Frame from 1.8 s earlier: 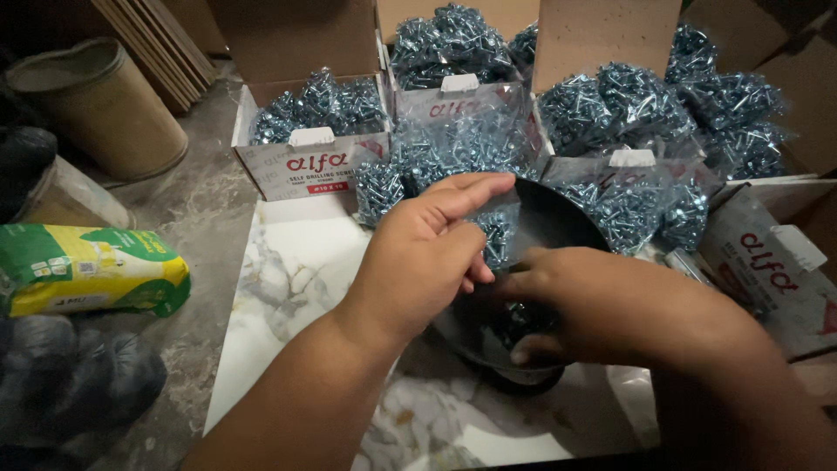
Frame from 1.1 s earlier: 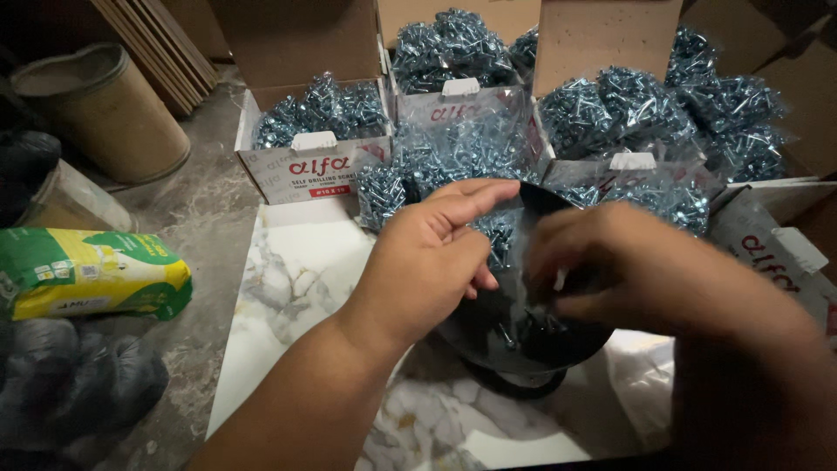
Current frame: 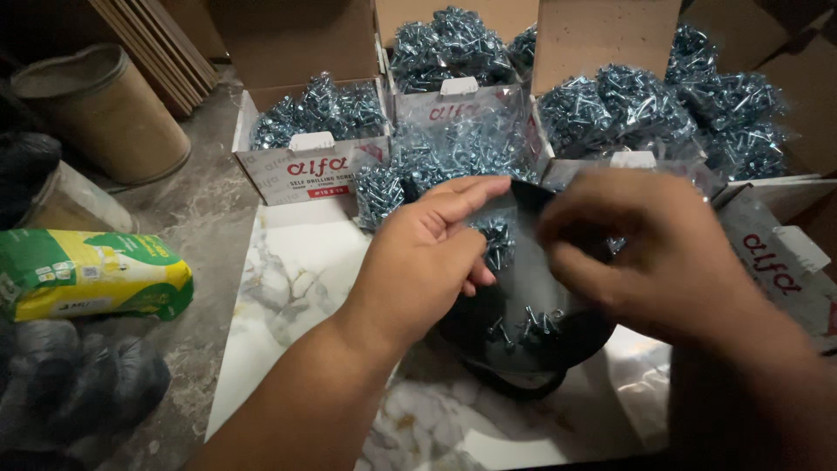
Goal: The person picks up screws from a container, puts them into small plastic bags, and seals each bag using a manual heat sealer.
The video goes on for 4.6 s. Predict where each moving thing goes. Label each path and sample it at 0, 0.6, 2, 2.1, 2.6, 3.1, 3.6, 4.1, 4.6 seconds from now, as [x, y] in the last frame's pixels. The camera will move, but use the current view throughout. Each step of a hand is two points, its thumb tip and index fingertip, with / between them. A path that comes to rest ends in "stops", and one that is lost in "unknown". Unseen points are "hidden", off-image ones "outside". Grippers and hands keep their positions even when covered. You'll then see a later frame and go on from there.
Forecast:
small clear bag of screws: [493, 241] [497, 240] [492, 238] [492, 236] [494, 237] [494, 240] [497, 242] [535, 241] [516, 233]
left hand: [470, 244]/[513, 185] [475, 246]/[518, 190] [476, 250]/[533, 215] [479, 247]/[532, 212] [472, 241]/[511, 184] [470, 246]/[514, 190] [474, 246]/[523, 197] [538, 248]/[478, 134] [540, 283]/[537, 245]
right hand: [564, 248]/[543, 242] [509, 362]/[537, 369] [494, 243]/[489, 221] [498, 240]/[497, 212] [543, 342]/[505, 335] [564, 314]/[532, 310] [494, 292]/[488, 226] [560, 199]/[564, 198] [549, 285]/[556, 212]

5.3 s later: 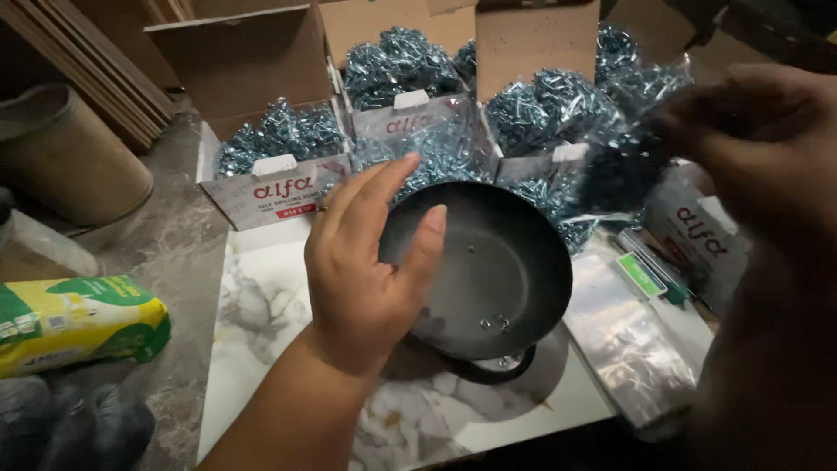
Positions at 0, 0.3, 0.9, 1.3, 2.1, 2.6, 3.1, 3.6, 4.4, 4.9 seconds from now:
small clear bag of screws: [623, 164] [650, 204] [617, 222] [623, 217] stops
metal stapler with green tip: [651, 266] [651, 266] [651, 266] [651, 266] [689, 272] [699, 276] [684, 272] [691, 275] [661, 348] [661, 348]
left hand: [434, 209]/[412, 164] [427, 219]/[417, 176] [413, 224]/[407, 182] [390, 234]/[392, 197] [609, 438]/[621, 437] [608, 429]/[607, 425] [604, 425]/[605, 423] stops
right hand: [648, 114]/[660, 108] [673, 180]/[668, 167] [634, 206]/[632, 186] [681, 219]/[696, 175] [673, 298]/[698, 281] [677, 302]/[708, 302] [693, 292]/[691, 271] [680, 309]/[704, 280] [668, 225]/[662, 225] [649, 188]/[656, 188]

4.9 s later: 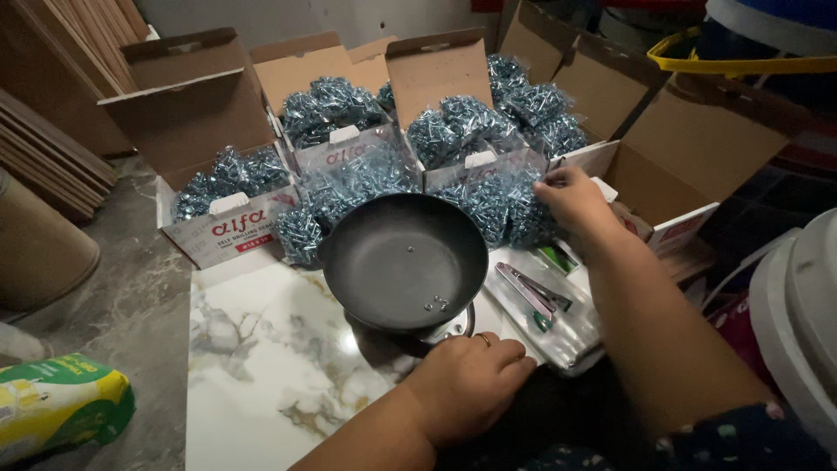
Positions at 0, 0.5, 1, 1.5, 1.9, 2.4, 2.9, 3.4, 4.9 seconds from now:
small clear bag of screws: [528, 213] [535, 201] [403, 207] [379, 240] [379, 244] [385, 248] [384, 246] [386, 249] [390, 249]
left hand: [515, 376]/[517, 372] [527, 376]/[524, 377] [375, 190]/[334, 145] [354, 206]/[366, 205] [372, 207]/[381, 206] [367, 209]/[377, 204] [364, 205]/[374, 201] [370, 206]/[371, 200] [374, 229]/[370, 208]
right hand: [535, 184]/[544, 183] [557, 169]/[556, 176] [407, 157]/[414, 161] [388, 210]/[386, 177] [389, 235]/[381, 227] [403, 230]/[404, 225] [392, 227]/[394, 208] [387, 221]/[404, 211] [379, 223]/[375, 214]

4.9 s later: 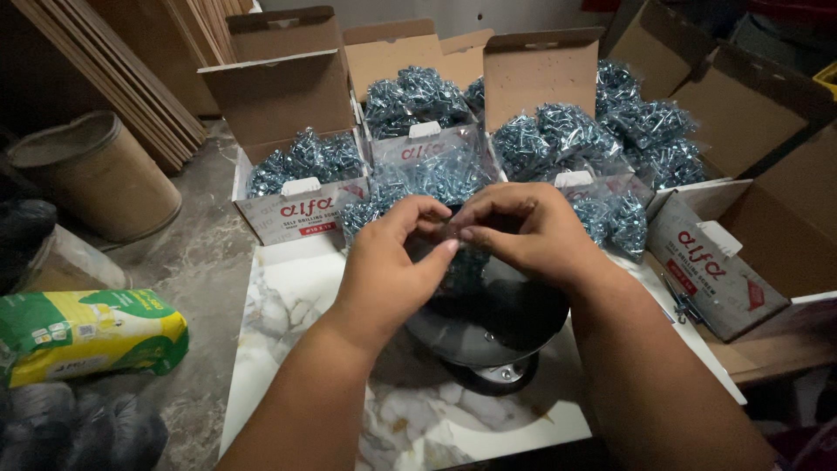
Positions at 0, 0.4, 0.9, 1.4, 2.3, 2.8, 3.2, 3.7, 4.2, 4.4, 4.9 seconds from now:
metal stapler with green tip: [604, 344] [604, 344] [604, 344] [604, 344] [604, 344] [604, 344] [598, 332] [610, 182] [472, 209] [466, 209] [464, 209]
left hand: [451, 243]/[451, 219] [446, 241]/[454, 232] [449, 246]/[446, 229] [436, 239]/[448, 238] [442, 243]/[445, 244] [437, 243]/[438, 247] [439, 245]/[436, 251] [438, 245]/[436, 253] [420, 249]/[424, 250] [423, 250]/[427, 247] [435, 246]/[433, 245]
right hand: [457, 236]/[455, 225] [460, 235]/[456, 223] [461, 239]/[459, 228] [475, 244]/[462, 238] [460, 250]/[457, 242] [601, 246]/[589, 203] [587, 362]/[618, 342] [605, 207]/[606, 175] [476, 229]/[486, 213] [468, 236]/[477, 215] [459, 232]/[459, 211]

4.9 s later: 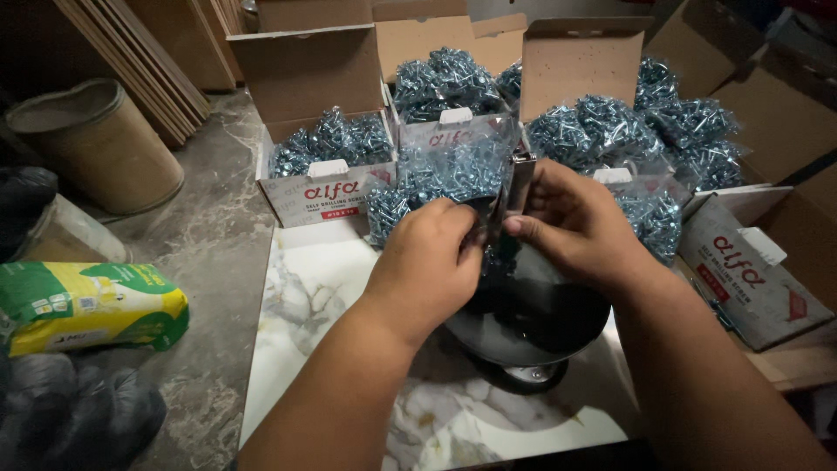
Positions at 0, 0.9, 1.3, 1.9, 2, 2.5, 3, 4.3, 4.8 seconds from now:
small clear bag of screws: [496, 256] [493, 254] [485, 248] [497, 233] [469, 194] [322, 136] stops
small clear bag of screws: [647, 220] [647, 220] [647, 220] [647, 220] [647, 220] [647, 220] [647, 220] [647, 220] [699, 185]
metal stapler with green tip: [513, 199] [519, 200] [531, 200] [623, 136] [631, 132] [625, 136] [643, 131] [661, 335] [661, 335]
left hand: [475, 237]/[472, 235] [506, 253]/[489, 241] [504, 284]/[468, 245] [499, 264]/[492, 221] [482, 224]/[463, 179] [317, 135]/[285, 114] [334, 135]/[308, 92] [494, 220]/[518, 212] [477, 206]/[490, 191]
right hand: [503, 224]/[504, 201] [505, 225]/[510, 216] [513, 214]/[524, 196] [609, 158]/[619, 140] [620, 145]/[631, 144] [611, 157]/[616, 142] [617, 141]/[633, 113] [637, 221]/[625, 194] [691, 155]/[663, 156]

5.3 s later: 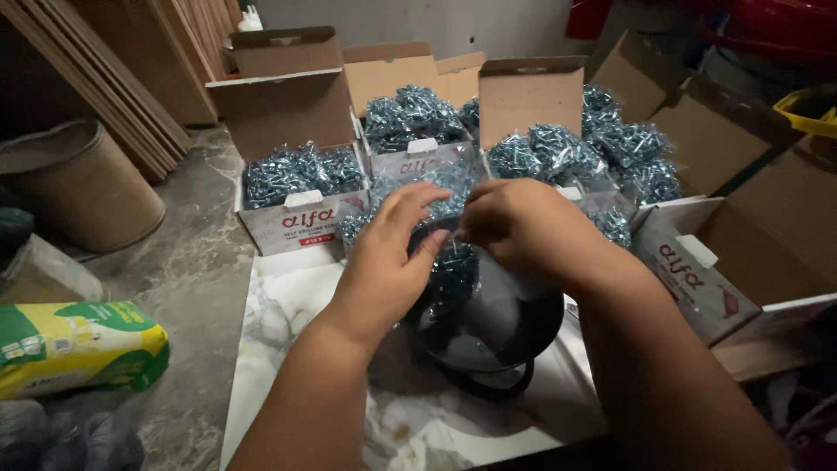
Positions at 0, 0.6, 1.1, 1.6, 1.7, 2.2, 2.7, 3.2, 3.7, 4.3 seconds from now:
small clear bag of screws: [451, 272] [459, 277] [474, 274] [464, 276] [467, 284] [463, 280] [458, 281] [462, 279] stops
left hand: [440, 235]/[448, 196] [456, 240]/[467, 256] [494, 316]/[478, 204] [486, 290]/[476, 256] [470, 257]/[471, 254] [450, 224]/[471, 233] [465, 244]/[462, 224] [454, 230]/[464, 234] [452, 220]/[462, 232] [457, 254]/[459, 251]
right hand: [456, 237]/[468, 244] [483, 298]/[486, 264] [482, 278]/[496, 265] [488, 280]/[502, 268] [485, 288]/[491, 262] [477, 252]/[499, 238] [471, 252]/[484, 239] [477, 258]/[482, 258] [468, 258]/[475, 257] [472, 243]/[461, 239]

